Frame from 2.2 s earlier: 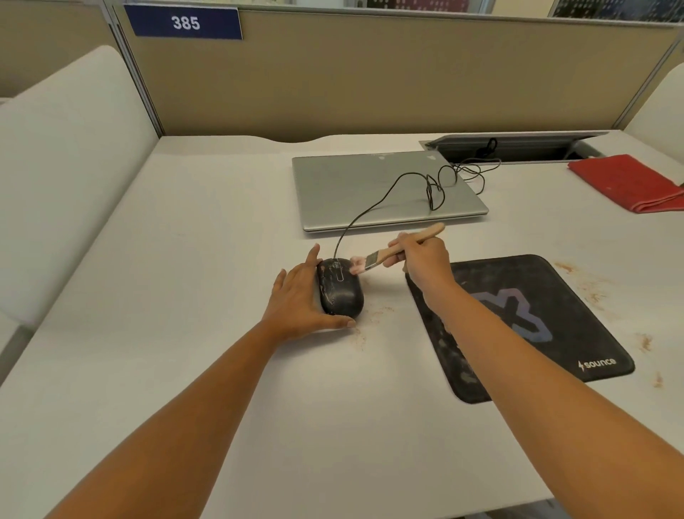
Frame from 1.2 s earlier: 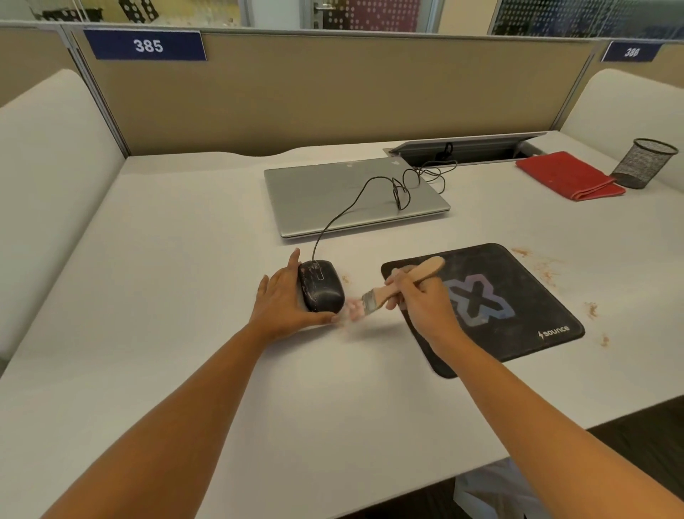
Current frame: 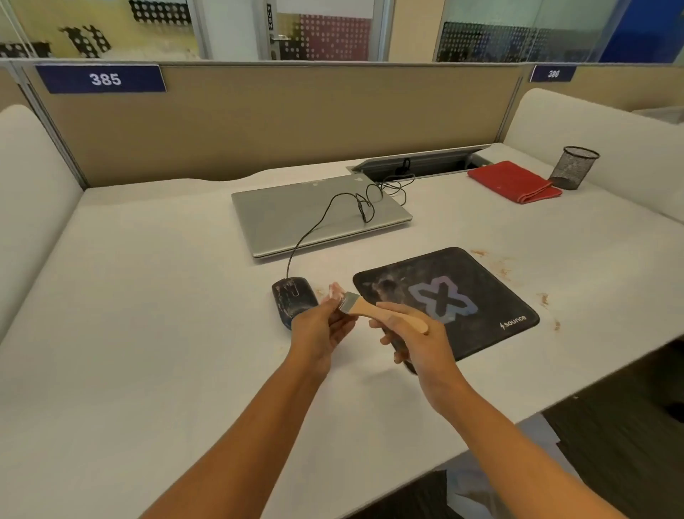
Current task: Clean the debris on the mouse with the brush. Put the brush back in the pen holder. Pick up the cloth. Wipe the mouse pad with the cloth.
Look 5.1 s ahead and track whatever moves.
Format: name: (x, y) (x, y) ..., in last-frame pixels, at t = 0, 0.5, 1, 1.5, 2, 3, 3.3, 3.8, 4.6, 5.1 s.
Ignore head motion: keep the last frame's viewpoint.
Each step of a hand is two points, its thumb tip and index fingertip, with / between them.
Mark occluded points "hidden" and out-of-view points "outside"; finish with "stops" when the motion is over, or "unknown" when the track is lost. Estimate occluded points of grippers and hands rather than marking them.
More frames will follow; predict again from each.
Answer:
wooden-handled brush: (376, 312) (401, 294) (515, 211) (575, 156) (602, 127) (581, 156) (575, 164) stops
red cloth: (513, 182) (513, 182) (513, 182) (513, 182) (513, 182) (513, 182) (510, 182) (517, 203) (529, 187) (475, 229)
left hand: (337, 294)/(342, 300) (376, 265)/(383, 267) (478, 223)/(477, 226) (505, 209)/(494, 205) (503, 202)/(487, 193) (505, 202)/(490, 193) (504, 201)/(489, 193) (505, 191)/(486, 188) (531, 176)/(517, 159) (380, 231)/(390, 225)
right hand: (381, 308)/(374, 303) (417, 301)/(411, 299) (527, 222)/(524, 218) (579, 168)/(579, 164) (598, 133)/(595, 137) (576, 137)/(585, 133) (518, 178)/(518, 176) (521, 187)/(529, 191) (531, 153)/(527, 159) (464, 201)/(467, 168)

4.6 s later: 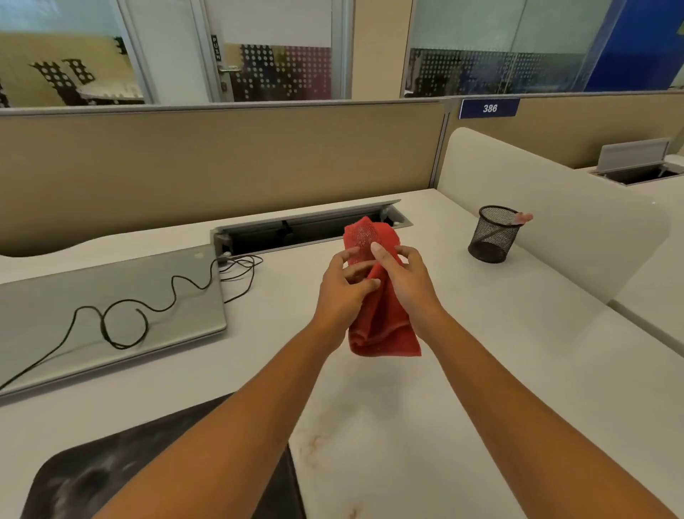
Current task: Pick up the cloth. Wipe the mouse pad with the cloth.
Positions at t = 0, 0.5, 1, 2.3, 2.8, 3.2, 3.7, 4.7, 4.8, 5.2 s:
red cloth: (379, 291) (206, 409) (159, 513) outside outside outside outside outside outside outside
left hand: (377, 278)/(361, 249) (27, 414)/(46, 403) (31, 490)/(50, 439) (33, 492)/(42, 436) (37, 493)/(43, 438) (37, 491)/(45, 438) (38, 489)/(44, 438) (39, 493)/(44, 441) (38, 495)/(42, 444) outside/(21, 484)
right hand: (374, 245)/(387, 245) (187, 358)/(208, 295) (84, 489)/(142, 418) outside (64, 508)/(36, 500) outside/(60, 512) outside outside outside outside/(94, 507)

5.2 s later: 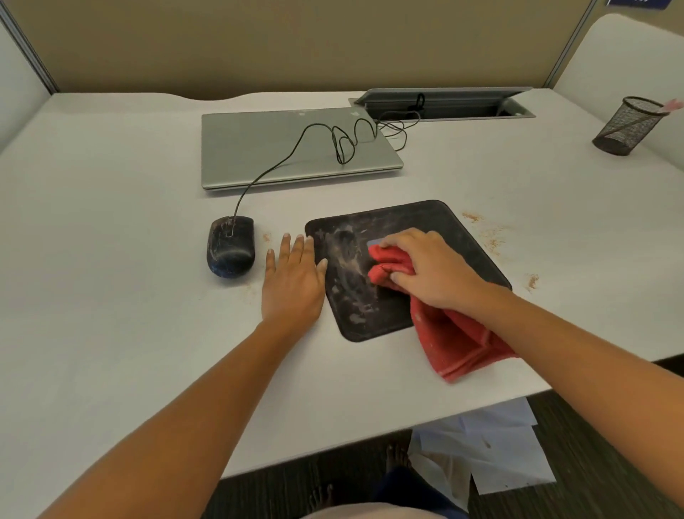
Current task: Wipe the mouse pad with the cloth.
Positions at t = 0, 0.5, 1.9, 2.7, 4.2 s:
red cloth: (444, 316) (432, 319) (437, 303) (435, 295) (296, 280)
left hand: (321, 257)/(308, 231) (321, 266)/(310, 237) (319, 266)/(310, 236) (320, 266)/(310, 236) (259, 198)/(290, 201)
right hand: (389, 270)/(376, 240) (354, 322)/(342, 301) (359, 341)/(337, 321) (369, 326)/(346, 318) (267, 183)/(280, 166)

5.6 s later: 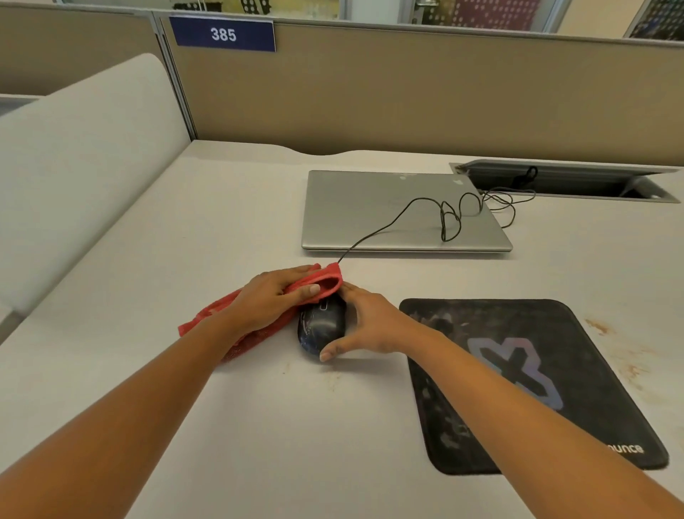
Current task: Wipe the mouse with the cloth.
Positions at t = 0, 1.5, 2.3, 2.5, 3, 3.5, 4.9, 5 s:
red cloth: (256, 314) (226, 339) (225, 317) (222, 322) (210, 361) (194, 395) (207, 383) (204, 391)
left hand: (321, 284)/(325, 266) (303, 307)/(306, 284) (307, 299)/(319, 276) (307, 311)/(319, 282) (303, 340)/(313, 302) (291, 385)/(301, 355) (309, 373)/(313, 336) (306, 389)/(311, 351)

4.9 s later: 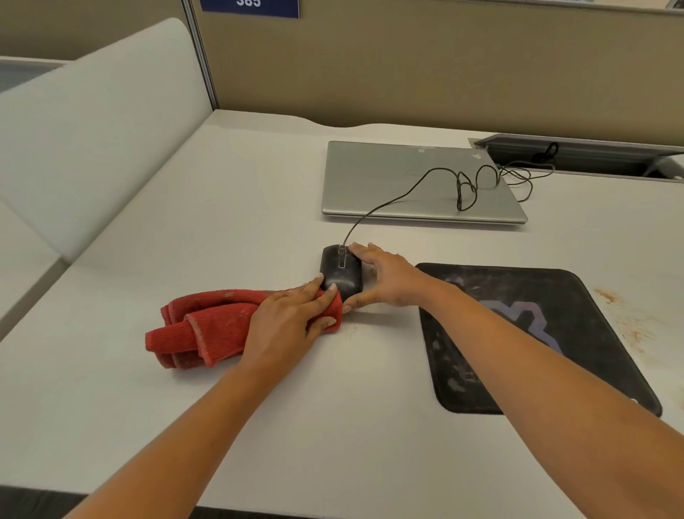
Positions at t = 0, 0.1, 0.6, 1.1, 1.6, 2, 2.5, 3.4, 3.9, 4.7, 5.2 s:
red cloth: (237, 324) (235, 331) (227, 332) (290, 349) (454, 261) (447, 282) (436, 263) (365, 292) (383, 355) (426, 487) outside
black wired mouse: (342, 274) (341, 276) (346, 276) (346, 276) (346, 276) (346, 276) (319, 254) (264, 270) (265, 287) (276, 290) (308, 306)
left hand: (329, 322)/(333, 290) (325, 336)/(331, 303) (317, 312)/(296, 261) (326, 254)/(304, 227) (342, 234)/(334, 238) (358, 264)/(317, 241) (329, 261)/(293, 229) (284, 269)/(253, 236) (286, 285)/(259, 251) (300, 290)/(270, 252) (332, 307)/(301, 263)
right hand: (339, 308)/(347, 243) (339, 307)/(349, 243) (362, 276)/(364, 259) (304, 314)/(315, 283) (465, 233)/(461, 224) (403, 259)/(436, 221) (414, 237)/(404, 222) (352, 283)/(332, 271) (384, 334)/(351, 338) (409, 468)/(398, 507) (450, 494)/outside

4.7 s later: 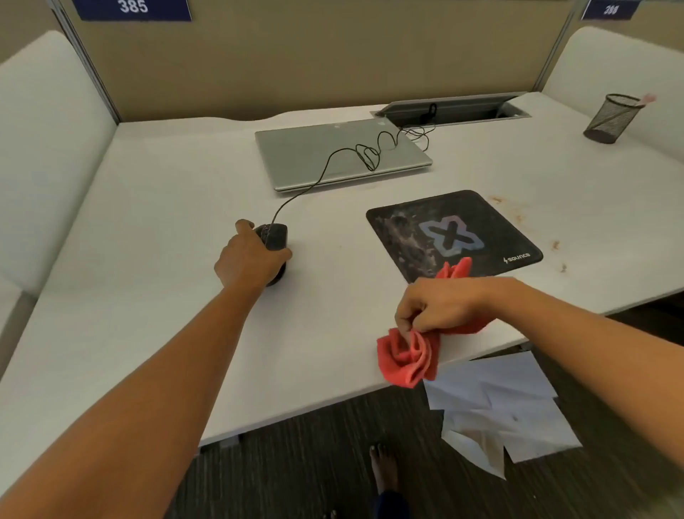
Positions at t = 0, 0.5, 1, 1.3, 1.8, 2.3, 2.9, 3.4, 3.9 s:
red cloth: (430, 330) (465, 341) (513, 324) (510, 324) (373, 244) (357, 246) (349, 249) (369, 263) (365, 247)
black wired mouse: (271, 250) (302, 255) (325, 254) (334, 253) (332, 250) (327, 245) (319, 242) (328, 249) (328, 244)
left hand: (286, 251)/(248, 228) (317, 255)/(278, 229) (341, 255)/(300, 229) (355, 251)/(305, 229) (335, 283)/(311, 226) (336, 276)/(329, 232) (338, 274)/(320, 231) (340, 273)/(319, 236) (341, 275)/(317, 238)
right hand: (415, 328)/(417, 346) (443, 335)/(445, 351) (487, 315)/(479, 330) (491, 314)/(478, 328) (380, 223)/(368, 215) (320, 226)/(319, 202) (337, 209)/(328, 193) (349, 247)/(327, 231) (351, 212)/(323, 197)

